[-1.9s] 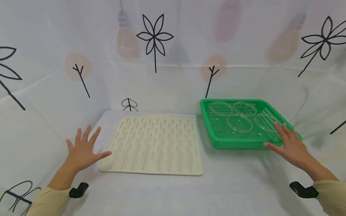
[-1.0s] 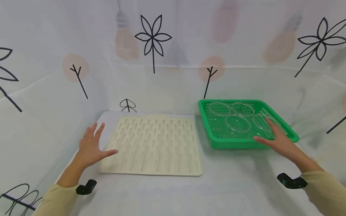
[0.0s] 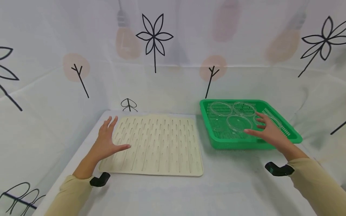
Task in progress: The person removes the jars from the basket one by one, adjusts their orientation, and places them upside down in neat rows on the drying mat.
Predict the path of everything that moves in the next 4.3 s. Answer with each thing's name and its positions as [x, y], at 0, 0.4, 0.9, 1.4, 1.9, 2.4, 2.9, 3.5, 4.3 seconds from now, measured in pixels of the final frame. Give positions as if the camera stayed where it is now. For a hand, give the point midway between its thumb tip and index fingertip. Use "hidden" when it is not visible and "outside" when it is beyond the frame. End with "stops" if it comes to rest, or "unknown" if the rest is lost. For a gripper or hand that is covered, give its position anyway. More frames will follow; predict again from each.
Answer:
clear plastic jar: [237, 130] [237, 130] [237, 130] [236, 129] [235, 125] [236, 117] [229, 116] [220, 115] [206, 113]
right hand: [257, 121] [254, 121] [250, 125] [246, 124] [246, 117] [246, 109] [239, 106] [225, 105] [207, 106]

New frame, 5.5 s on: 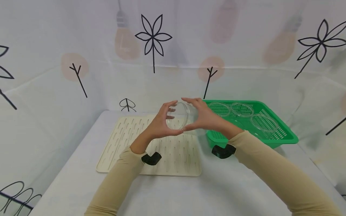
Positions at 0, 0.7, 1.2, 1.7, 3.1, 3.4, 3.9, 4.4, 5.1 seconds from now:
clear plastic jar: [187, 117] [183, 116] [181, 113] [181, 111] [182, 115] [181, 115] [179, 115] [176, 113] [167, 112]
left hand: [184, 116] [175, 115] [172, 114] [172, 111] [178, 127] [178, 128] [171, 127] [150, 136] [125, 160]
right hand: [187, 114] [202, 107] [202, 117] [193, 125] [199, 114] [197, 113] [193, 111] [190, 108] [179, 108]

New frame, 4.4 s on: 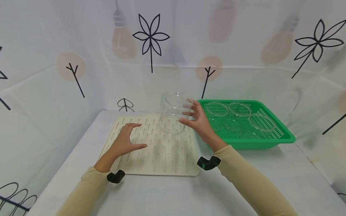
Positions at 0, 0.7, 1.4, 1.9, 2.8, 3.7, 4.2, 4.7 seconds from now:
clear plastic jar: [174, 113] [165, 112] [148, 114] [140, 115] [135, 117] stops
left hand: [148, 136] [123, 160] [112, 165] [112, 164] [112, 165] [112, 166] [112, 166] [109, 164]
right hand: [188, 108] [177, 108] [160, 111] [149, 111] [148, 115] [163, 111] [177, 107] [190, 101]

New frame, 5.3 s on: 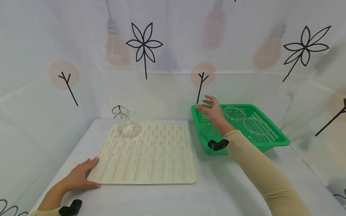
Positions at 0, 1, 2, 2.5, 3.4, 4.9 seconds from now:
clear plastic jar: [210, 122] [210, 122] [208, 119] [208, 118] [208, 114] [197, 110]
right hand: [206, 101] [224, 105] [217, 113] [217, 112] [217, 106] [203, 103]

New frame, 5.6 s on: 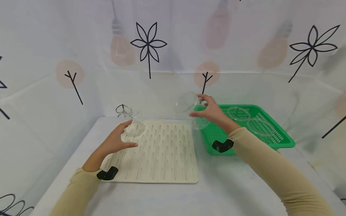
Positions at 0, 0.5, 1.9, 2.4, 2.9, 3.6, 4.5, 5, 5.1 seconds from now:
clear plastic jar: [192, 110] [183, 112] [174, 122] [173, 120] [172, 121] [172, 123] [170, 124] [171, 120] [171, 119]
left hand: [139, 133] [156, 123] [168, 118] [163, 118] [162, 119] [166, 131] [162, 137] [139, 148] [135, 149]
right hand: [198, 104] [188, 109] [182, 115] [193, 120] [189, 131] [190, 122] [185, 119] [185, 115] [185, 115]

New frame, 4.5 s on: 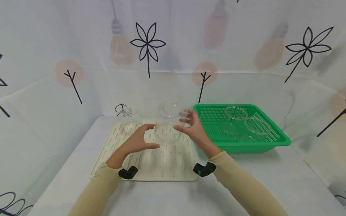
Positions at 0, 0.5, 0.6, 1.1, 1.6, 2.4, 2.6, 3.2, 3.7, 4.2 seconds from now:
left hand: [161, 136] [139, 146] [135, 148] [115, 162] [107, 169] stops
right hand: [184, 118] [184, 114] [184, 114] [180, 113] [177, 113] [172, 118] [171, 118] [174, 114] [182, 106] [196, 100]

